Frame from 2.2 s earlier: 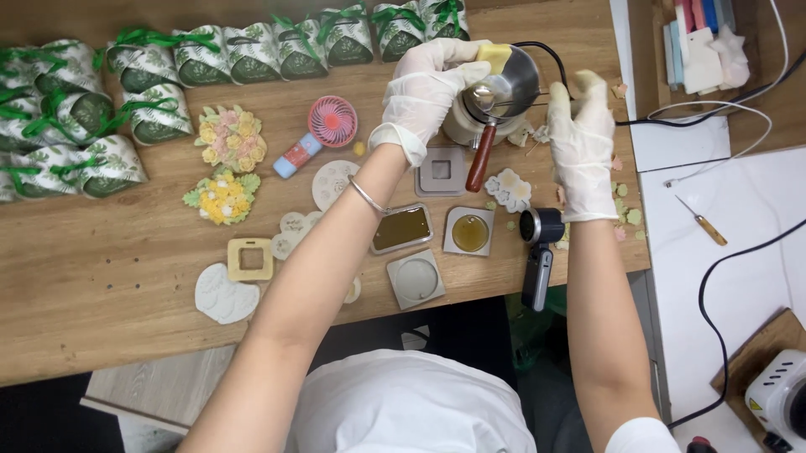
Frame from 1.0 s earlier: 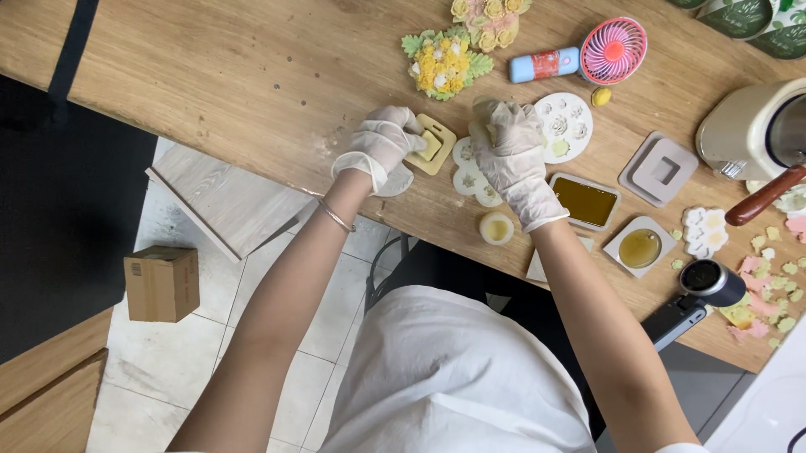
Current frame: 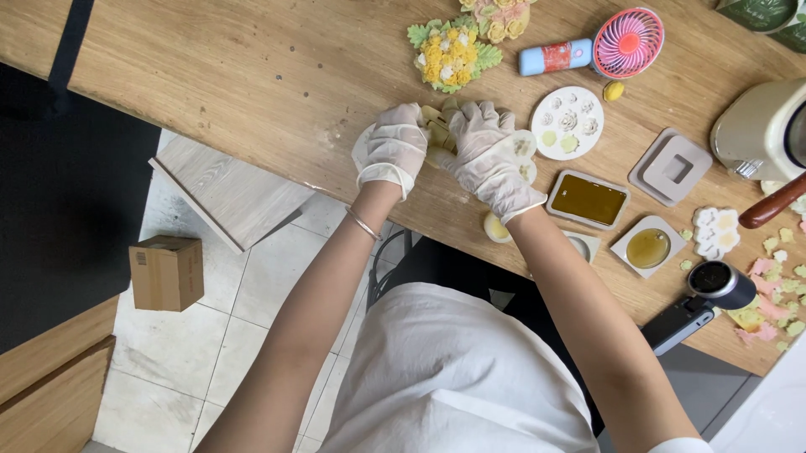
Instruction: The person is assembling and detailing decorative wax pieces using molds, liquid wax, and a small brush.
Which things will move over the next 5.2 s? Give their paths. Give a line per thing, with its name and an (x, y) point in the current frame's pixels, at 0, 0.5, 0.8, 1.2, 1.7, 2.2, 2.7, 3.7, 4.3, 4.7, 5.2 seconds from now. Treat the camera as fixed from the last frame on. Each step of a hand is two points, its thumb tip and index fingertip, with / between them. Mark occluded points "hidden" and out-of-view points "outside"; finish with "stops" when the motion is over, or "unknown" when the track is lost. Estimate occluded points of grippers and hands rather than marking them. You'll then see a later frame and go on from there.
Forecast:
left hand: (428, 127)/(418, 121) (429, 129)/(419, 113) (431, 122)/(436, 99) (445, 99)/(440, 101) (424, 144)/(441, 103) (422, 144)/(434, 109) (424, 144)/(432, 113) (437, 140)/(439, 105) (437, 132)/(440, 90) (430, 146)/(444, 99) (432, 144)/(439, 98)
right hand: (432, 160)/(453, 119) (430, 156)/(451, 108) (430, 153)/(455, 109) (432, 154)/(455, 114) (432, 158)/(459, 120) (428, 159)/(454, 111) (444, 160)/(458, 113) (446, 140)/(450, 107) (469, 121)/(459, 107) stops

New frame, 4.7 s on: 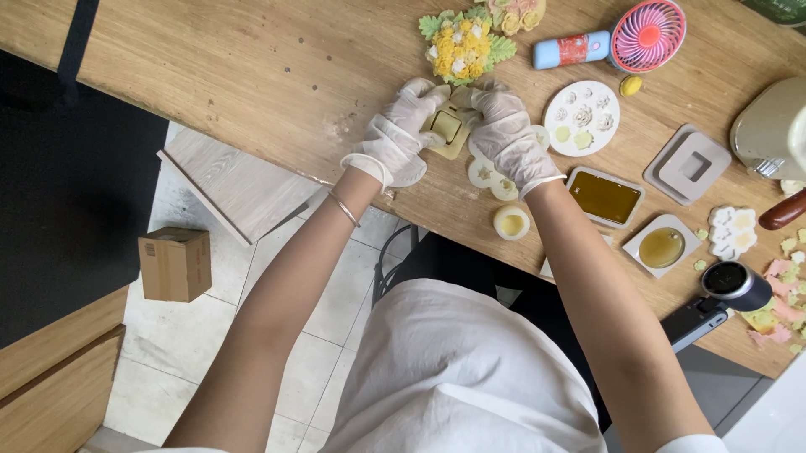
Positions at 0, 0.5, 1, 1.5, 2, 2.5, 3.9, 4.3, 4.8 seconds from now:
left hand: (434, 139)/(449, 91) (436, 137)/(443, 90) (435, 156)/(451, 97) (432, 160)/(445, 109) (429, 156)/(442, 113) (429, 150)/(442, 114) (429, 146)/(441, 112) (429, 158)/(434, 101) (426, 153)/(435, 96)
right hand: (472, 111)/(455, 98) (470, 114)/(458, 104) (475, 107)/(464, 96) (448, 141)/(459, 116) (435, 159)/(464, 113) (436, 161)/(467, 120) (436, 161)/(469, 118) (443, 147)/(466, 122) (436, 145)/(457, 119)

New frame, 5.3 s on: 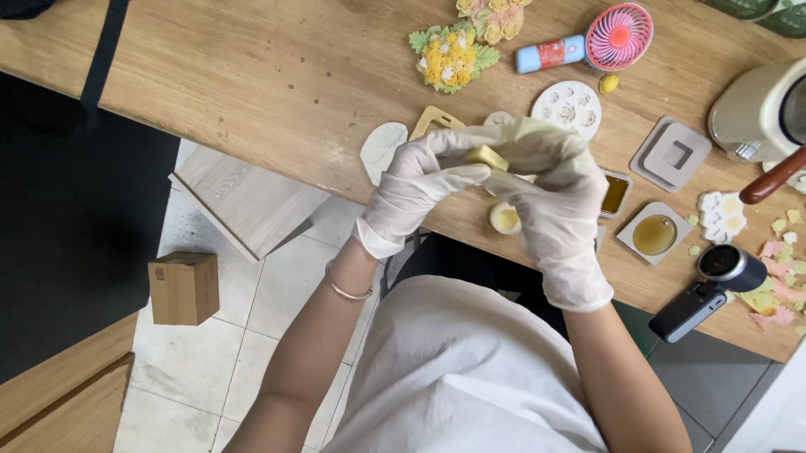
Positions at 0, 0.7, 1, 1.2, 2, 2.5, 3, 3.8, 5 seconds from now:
small yellow wax square: (489, 157) (616, 294) (635, 318) (663, 326) (644, 300) (404, 136) (433, 123) (440, 129) (480, 131)
left hand: (484, 176)/(492, 139) (616, 286)/(629, 246) (645, 319)/(659, 246) (663, 319)/(672, 251) (617, 303)/(630, 253) (400, 130)/(402, 121) (432, 120)/(429, 112) (436, 139)/(428, 114) (474, 134)/(460, 118)
right hand: (487, 175)/(521, 153) (631, 352)/(758, 257) (590, 348)/(632, 285) (605, 342)/(669, 287) (587, 311)/(688, 274) (619, 288)/(655, 262) (585, 278)/(608, 256) (590, 274)/(609, 255) (595, 275)/(619, 248)

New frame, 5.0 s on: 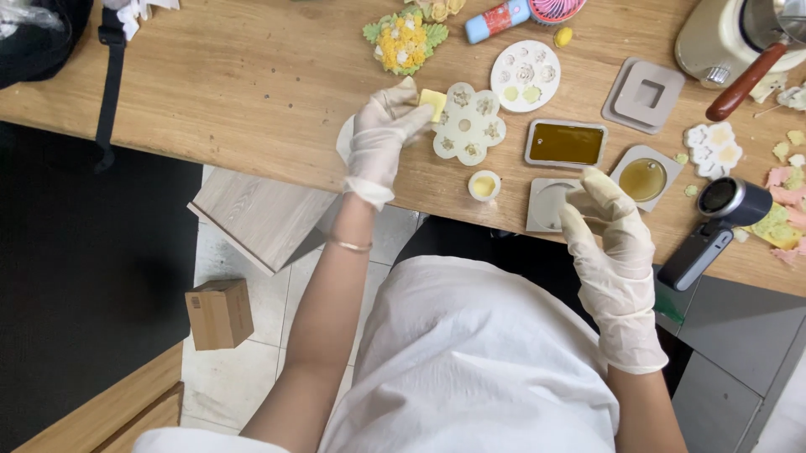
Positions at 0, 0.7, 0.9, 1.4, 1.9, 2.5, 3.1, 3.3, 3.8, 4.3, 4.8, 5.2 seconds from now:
small yellow wax square: (432, 104) (618, 219) (627, 227) (644, 211) (641, 216) (648, 230) (639, 265) (637, 272) (639, 281) (648, 261) (648, 250) (654, 241)
left hand: (425, 108)/(412, 97) (614, 248)/(640, 187) (624, 258)/(651, 195) (640, 245)/(656, 166) (634, 251)/(653, 167) (631, 260)/(655, 186) (616, 292)/(650, 238) (614, 299)/(652, 247) (613, 308)/(652, 254) (619, 247)/(630, 220) (622, 266)/(637, 224) (625, 269)/(636, 221)
right hand: (564, 214)/(582, 183) (642, 225)/(650, 199) (651, 236)/(659, 211) (650, 256)/(705, 186) (588, 261)/(683, 184) (627, 270)/(701, 188) (611, 282)/(660, 245) (610, 286)/(653, 251) (614, 289)/(661, 253) (628, 291)/(672, 239) (622, 276)/(670, 228) (630, 263)/(683, 225)

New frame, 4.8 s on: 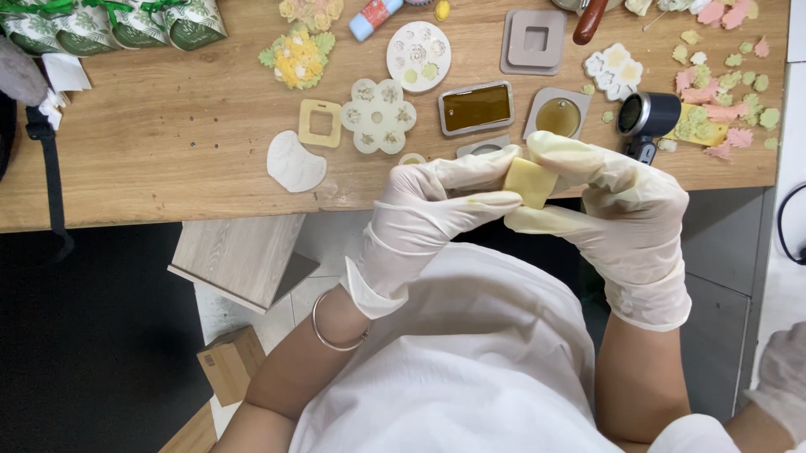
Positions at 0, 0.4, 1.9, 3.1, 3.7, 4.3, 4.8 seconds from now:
small yellow wax square: (530, 182) (534, 173) (514, 161) (519, 159) (490, 163) (476, 171) (470, 133)
dark blue handheld heat gun: (645, 136) (645, 136) (645, 136) (645, 136) (641, 137) (673, 146) (572, 149)
left hand: (509, 205)/(516, 162) (515, 207)/(512, 159) (486, 173)/(488, 145) (500, 164)/(512, 135) (468, 149)/(478, 135) (469, 147)/(467, 134) (432, 126)/(461, 100)
right hand: (519, 215)/(542, 156) (523, 200)/(554, 149) (542, 162)/(534, 160) (532, 166)/(542, 132) (645, 142)/(685, 128) (632, 179)/(652, 172) (535, 167)/(583, 138)

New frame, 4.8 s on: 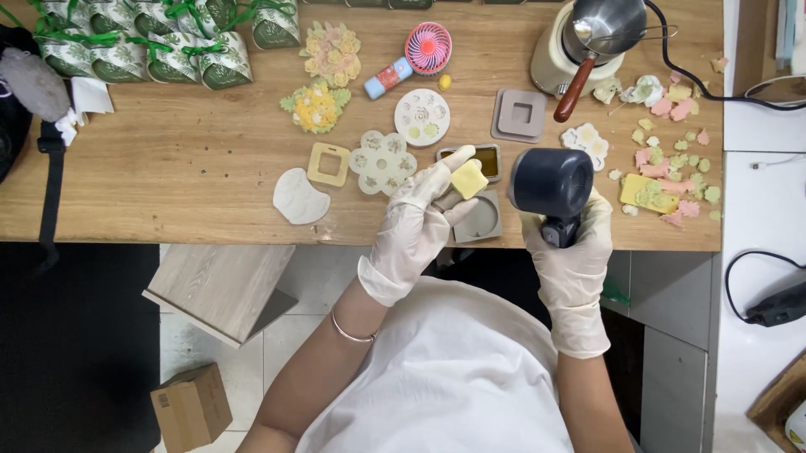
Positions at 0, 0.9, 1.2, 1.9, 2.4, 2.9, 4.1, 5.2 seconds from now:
small yellow wax square: (469, 179) (467, 178) (463, 174) (460, 182) (459, 176) (450, 178) (462, 183) (469, 186)
dark blue handheld heat gun: (554, 198) (531, 203) (523, 206) (518, 203) (523, 205) (516, 205) (518, 202) (525, 205)
left hand: (436, 170)/(462, 151) (440, 173)/(462, 159) (441, 172)/(467, 165) (437, 171)/(467, 186) (434, 169)/(467, 175) (428, 166)/(463, 176) (441, 171)/(468, 172) (479, 200)/(478, 164)
right hand: (521, 212)/(561, 190) (495, 224)/(519, 202) (491, 227)/(517, 206) (486, 227)/(509, 207) (491, 228)/(516, 208) (484, 230)/(509, 207) (483, 225)/(509, 208) (490, 228)/(516, 207)

